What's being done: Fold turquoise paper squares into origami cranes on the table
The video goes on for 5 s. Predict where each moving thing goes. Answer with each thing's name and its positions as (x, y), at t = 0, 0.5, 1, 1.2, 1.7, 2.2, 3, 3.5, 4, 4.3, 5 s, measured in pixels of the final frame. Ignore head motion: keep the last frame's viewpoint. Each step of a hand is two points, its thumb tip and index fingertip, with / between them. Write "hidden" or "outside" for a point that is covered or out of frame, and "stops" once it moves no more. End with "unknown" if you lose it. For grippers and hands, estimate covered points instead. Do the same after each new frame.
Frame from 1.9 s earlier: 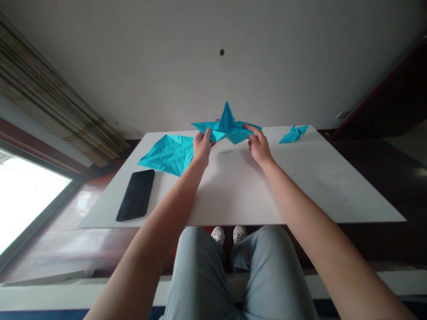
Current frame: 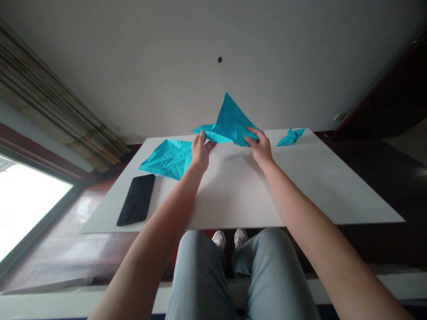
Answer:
turquoise creased paper square: (228, 124) (232, 135) (232, 139) (232, 141) (232, 134) (231, 134) (235, 154) (234, 155) (232, 162) (230, 163) (234, 161)
left hand: (202, 127)/(205, 135) (212, 136)/(198, 128) (220, 142)/(207, 134) (219, 143)/(210, 136) (210, 132)/(205, 148) (211, 132)/(206, 147) (238, 168)/(233, 151) (243, 172)/(230, 151) (247, 179)/(228, 153) (239, 174)/(215, 155) (237, 164)/(218, 151)
right hand: (244, 135)/(245, 128) (245, 139)/(245, 125) (243, 145)/(246, 120) (243, 145)/(245, 121) (250, 132)/(254, 118) (239, 143)/(240, 131) (247, 151)/(245, 147) (253, 147)/(252, 145) (230, 161)/(226, 152) (231, 158)/(238, 145) (236, 156)/(247, 143)

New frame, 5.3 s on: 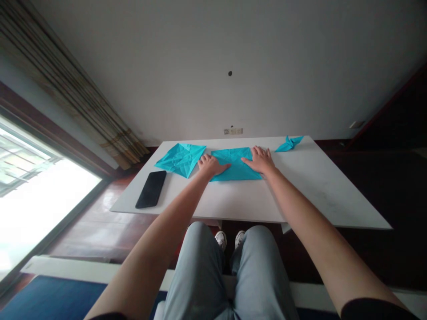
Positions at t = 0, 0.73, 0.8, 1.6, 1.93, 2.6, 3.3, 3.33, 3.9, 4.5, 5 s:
turquoise creased paper square: (236, 164) (232, 160) (232, 159) (186, 150) (188, 158) (186, 153) (180, 155) stops
turquoise origami crane: (288, 145) (288, 145) (288, 145) (288, 145) (288, 145) (288, 145) (288, 145) (289, 143) (260, 144) (232, 152) (231, 150)
left hand: (231, 165)/(213, 155) (220, 154)/(216, 155) (220, 153)/(215, 155) (168, 145)/(167, 149) (167, 144)/(160, 140) (197, 161)/(199, 152) (223, 155)/(218, 145) (225, 155)/(221, 145) (228, 154)/(229, 148) (234, 154)/(229, 146) (226, 154)/(225, 148)
right hand: (242, 159)/(252, 148) (246, 148)/(248, 147) (247, 148)/(249, 148) (249, 151)/(254, 152) (249, 152)/(253, 153) (247, 157)/(251, 158) (282, 141)/(294, 132) (281, 143)/(293, 135) (260, 139)/(266, 141) (230, 150)/(234, 151) (234, 145)/(238, 145)

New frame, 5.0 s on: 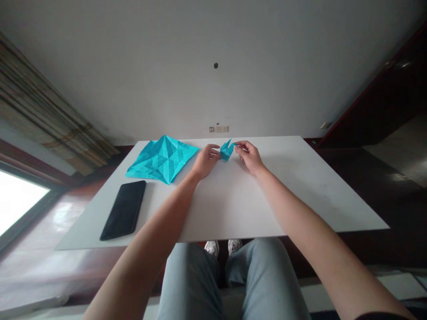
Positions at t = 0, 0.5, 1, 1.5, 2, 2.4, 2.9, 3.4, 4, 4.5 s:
left hand: (221, 156)/(220, 149) (216, 156)/(219, 149) (219, 156)/(221, 149) (219, 157)/(221, 149) (219, 158)/(222, 150) (220, 158)/(222, 150) (219, 157)/(221, 149) (272, 185)/(273, 174) (357, 253)/(337, 247) (404, 288)/(362, 271)

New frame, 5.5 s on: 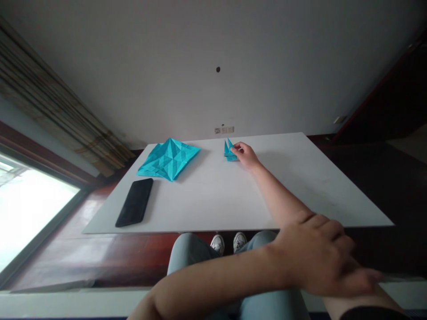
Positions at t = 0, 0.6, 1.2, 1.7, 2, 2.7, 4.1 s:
turquoise origami crane: (230, 152) (231, 150) (228, 149) (225, 144) (224, 141) (227, 141) (228, 147)
left hand: (382, 285)/(345, 244) outside (228, 149)/(225, 152) (224, 145)/(222, 148) (226, 148)/(222, 146) (228, 149)/(225, 151) (230, 151)/(226, 153)
right hand: (228, 147)/(233, 150) (230, 146)/(234, 148) (229, 147)/(232, 150) (221, 155)/(228, 157) (227, 146)/(232, 155) stops

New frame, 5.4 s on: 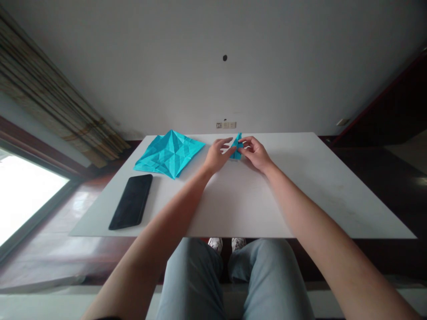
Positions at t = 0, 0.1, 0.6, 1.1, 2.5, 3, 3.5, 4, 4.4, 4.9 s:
turquoise origami crane: (236, 148) (236, 148) (234, 146) (235, 145) (235, 151) (239, 142) (237, 140) (241, 143) (235, 142) (230, 136)
left hand: (235, 146)/(233, 140) (235, 148)/(232, 138) (240, 150)/(235, 142) (235, 145)/(230, 141) (239, 147)/(235, 147) (240, 145)/(238, 146) (235, 141)/(233, 142) (238, 148)/(239, 144) (231, 143)/(228, 140) (229, 132)/(225, 134)

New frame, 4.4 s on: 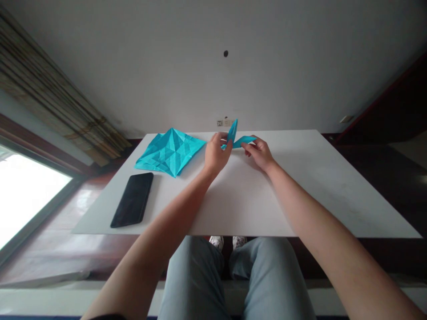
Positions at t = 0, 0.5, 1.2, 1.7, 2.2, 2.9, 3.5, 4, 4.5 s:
left hand: (232, 141)/(229, 138) (230, 130)/(226, 132) (242, 138)/(232, 138) (239, 138)/(231, 141) (239, 155)/(239, 140) (235, 141)/(233, 140) (236, 136)/(228, 139) (233, 136)/(228, 139) (237, 142)/(229, 141)
right hand: (239, 144)/(244, 145) (237, 145)/(244, 140) (240, 144)/(242, 146) (239, 142)/(244, 137) (242, 138)/(249, 138) (241, 140)/(250, 131) (240, 142)/(249, 133) (238, 143)/(240, 145) (242, 142)/(246, 144)

